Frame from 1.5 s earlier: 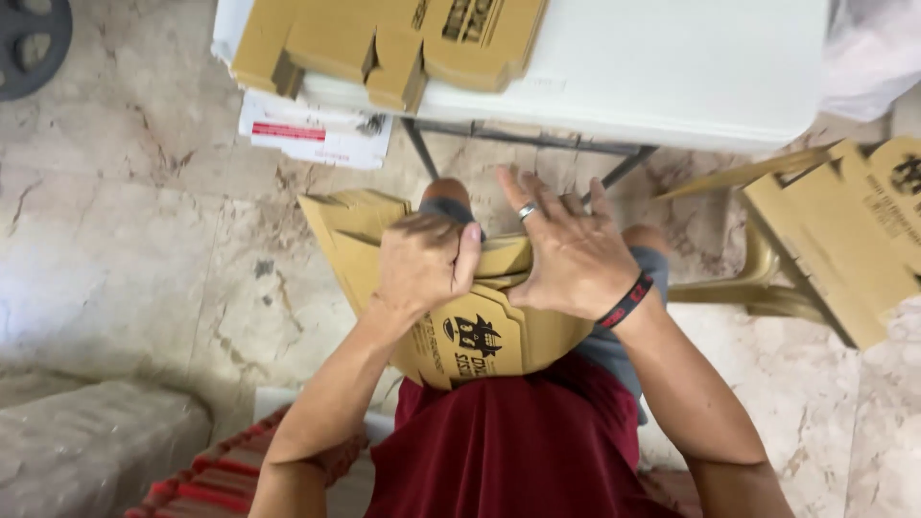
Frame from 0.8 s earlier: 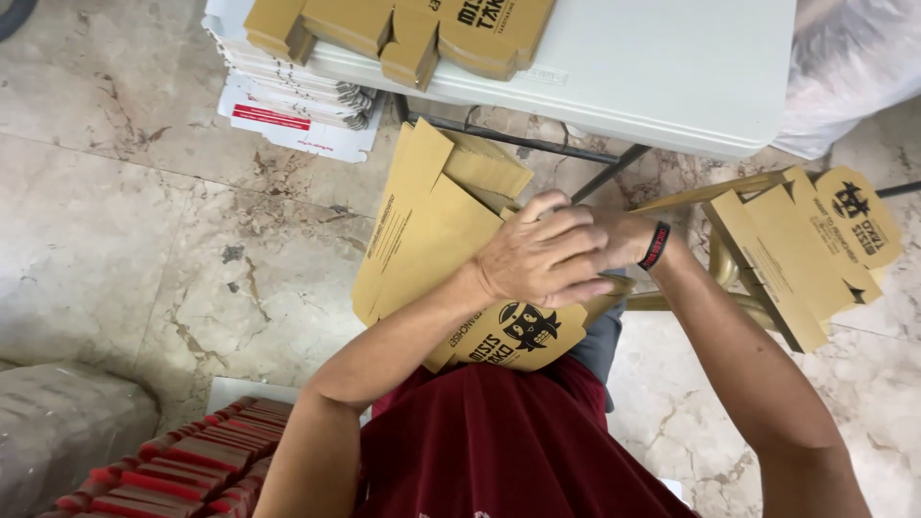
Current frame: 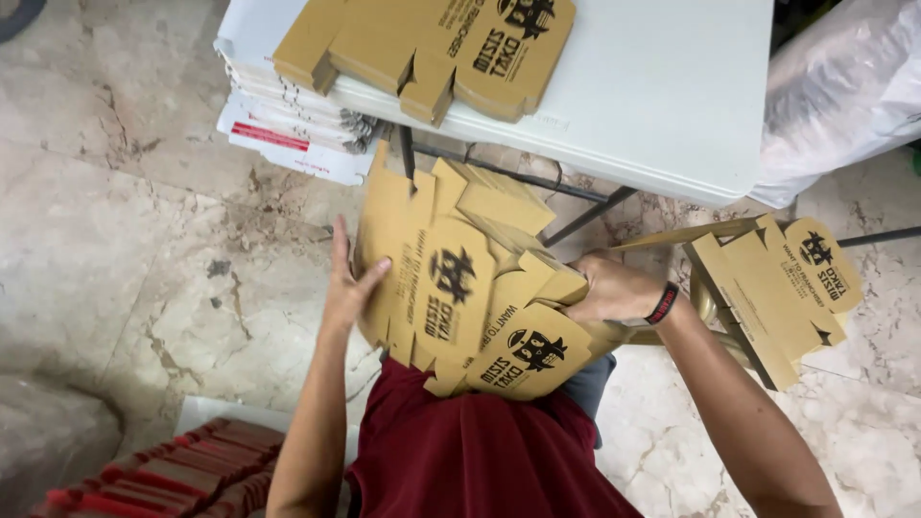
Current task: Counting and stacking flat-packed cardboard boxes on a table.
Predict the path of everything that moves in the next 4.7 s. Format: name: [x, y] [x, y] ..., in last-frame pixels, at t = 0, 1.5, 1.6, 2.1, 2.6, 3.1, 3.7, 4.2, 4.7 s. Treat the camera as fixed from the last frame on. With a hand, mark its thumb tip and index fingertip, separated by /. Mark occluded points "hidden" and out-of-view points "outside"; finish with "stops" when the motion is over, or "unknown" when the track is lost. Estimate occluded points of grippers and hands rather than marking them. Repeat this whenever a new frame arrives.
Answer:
stack of flat brown Misis Tako boxes: [468, 288] [639, 281] [704, 222] [710, 49] [718, 36] [718, 56] stops
few flat brown Misis Tako boxes: hidden hidden hidden hidden [704, 32] outside [506, 1] outside outside
left hand: [393, 262]/[366, 225] [605, 242]/[621, 157] [669, 165]/[701, 103] outside outside outside outside [374, 10]/[361, 59] [537, 297]/[536, 296]
right hand: [567, 325]/[569, 311] [700, 374]/[707, 321] [746, 334]/[751, 280] [760, 131]/[752, 110] [777, 99]/[757, 72] outside [638, 15]/outside [527, 66]/[529, 47] [356, 259]/[365, 261]

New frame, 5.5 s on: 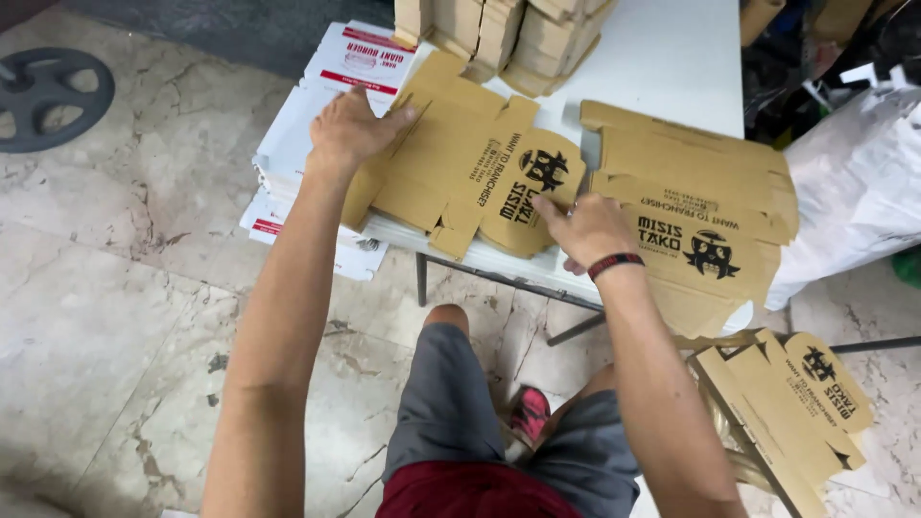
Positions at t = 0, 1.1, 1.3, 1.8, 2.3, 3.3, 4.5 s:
bundle of flat brown Misis Tako boxes: [460, 161] [470, 157] [469, 155] [468, 155] [456, 150] [571, 399] [563, 405]
left hand: [416, 111]/[367, 100] [424, 137]/[380, 97] [425, 135]/[381, 96] [426, 136]/[381, 104] [423, 108]/[423, 110] [438, 409]/[381, 360] [493, 400]/[469, 368]
right hand: [533, 197]/[568, 237] [529, 204]/[554, 225] [530, 202]/[556, 222] [530, 203]/[556, 224] [540, 203]/[561, 217] [575, 390]/[628, 393] [568, 421]/[617, 408]

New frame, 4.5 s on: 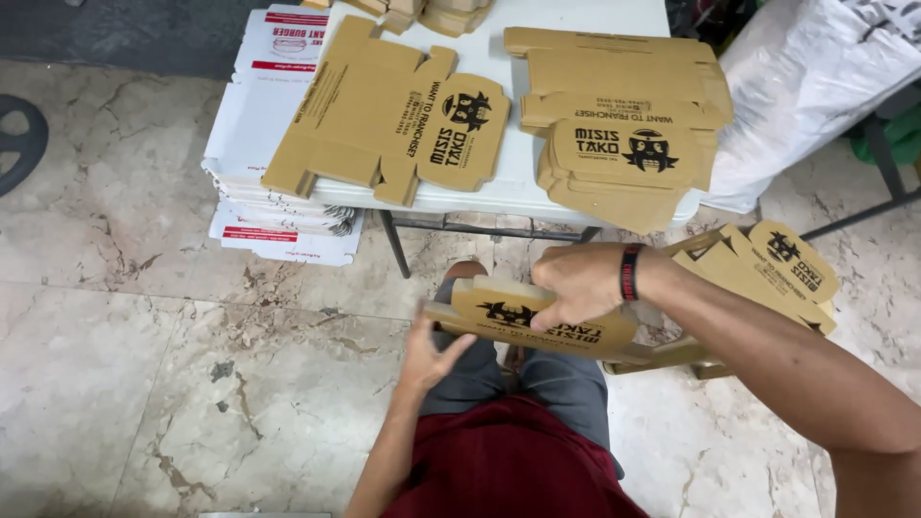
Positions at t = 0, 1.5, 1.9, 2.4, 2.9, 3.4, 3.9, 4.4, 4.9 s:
bundle of flat brown Misis Tako boxes: [532, 319] [462, 355] [458, 359] [451, 375] [458, 375] [452, 377] [461, 355] stops
left hand: [470, 332]/[444, 310] [369, 307]/[334, 282] [416, 275]/[412, 320] [372, 295]/[382, 337] [369, 293]/[384, 347] [355, 303]/[371, 352] [374, 286]/[382, 337] stops
right hand: [532, 326]/[575, 305] [459, 309]/[500, 312] [431, 340]/[474, 325] [489, 331]/[480, 297] [522, 394]/[503, 386] [518, 391]/[501, 386] [516, 354]/[493, 342] [514, 373]/[490, 345] [519, 358]/[492, 338]

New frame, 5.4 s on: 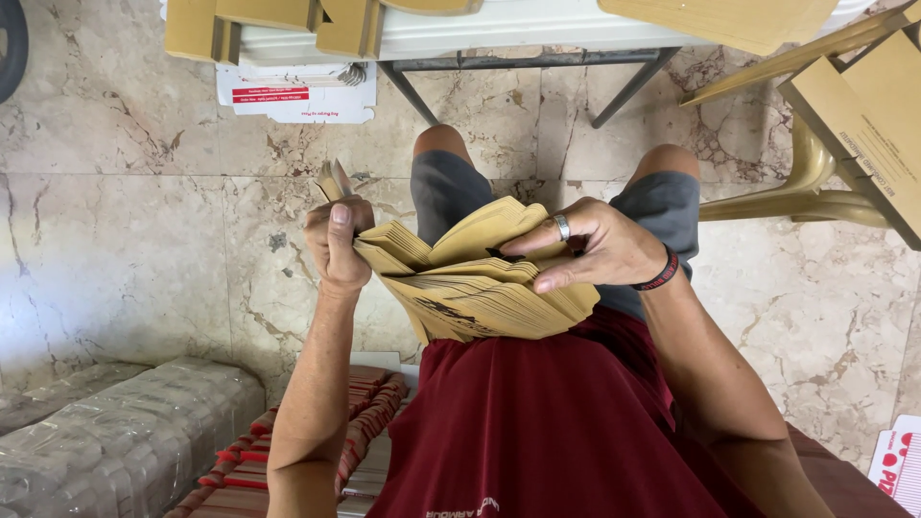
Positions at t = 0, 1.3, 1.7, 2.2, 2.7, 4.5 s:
bundle of flat brown Misis Tako boxes: [468, 276] [448, 274] [442, 269] [449, 262] [194, 342] outside
thin bundle of flat brown Misis Tako boxes: hidden hidden hidden [398, 377] [400, 253] outside
left hand: [336, 201]/[367, 254] [353, 188]/[377, 232] [413, 176]/[406, 190] [415, 250]/[428, 208] [131, 337]/[151, 326] outside
right hand: [538, 288]/[508, 249] [530, 281]/[514, 237] [484, 314]/[507, 282] [503, 367]/[449, 373] [449, 219]/[406, 145] outside

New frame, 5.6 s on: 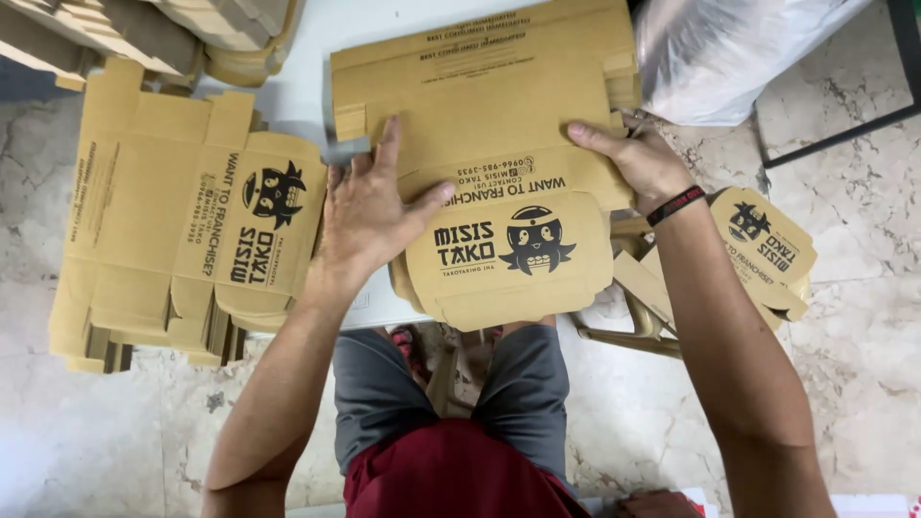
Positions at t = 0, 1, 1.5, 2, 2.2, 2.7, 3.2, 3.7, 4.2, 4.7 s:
stack of flat brown Misis Tako boxes: [497, 158] [531, 249] [544, 351] [482, 219] [440, 183] [396, 250] [423, 306] [385, 355] [456, 258] [457, 262]
left hand: [451, 185]/[394, 125] [451, 259]/[403, 183] [410, 322]/[399, 266] [301, 233]/[303, 192] [299, 202]/[318, 160] [312, 194]/[315, 156] [346, 213]/[347, 179] [339, 205]/[297, 227] [406, 212]/[396, 205] [458, 187]/[439, 114]
right hand: [569, 129]/[580, 125] [624, 229]/[625, 208] [647, 373]/[635, 329] [727, 182]/outside [609, 179]/[639, 215] [642, 143]/[642, 95] [662, 153]/[719, 107] [665, 165]/[702, 165] [567, 139]/[573, 124] [621, 150]/[642, 173]

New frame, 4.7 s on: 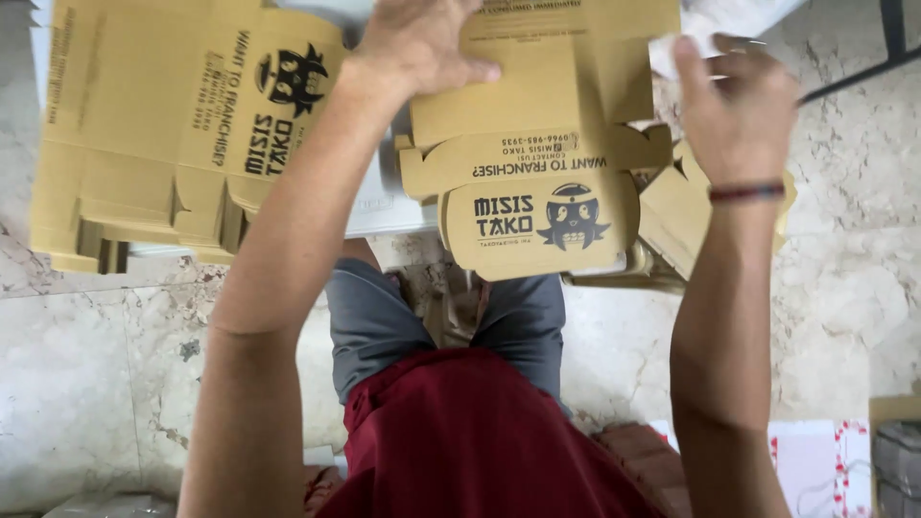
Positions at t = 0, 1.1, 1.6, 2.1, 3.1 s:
stack of flat brown Misis Tako boxes: [532, 129] [417, 150] stops
few flat brown Misis Tako boxes: hidden [581, 154] [625, 149] hidden hidden
right hand: [679, 39]/[688, 74] [628, 272]/[568, 285] [633, 310]/[607, 342] [705, 217]/[701, 225] unknown

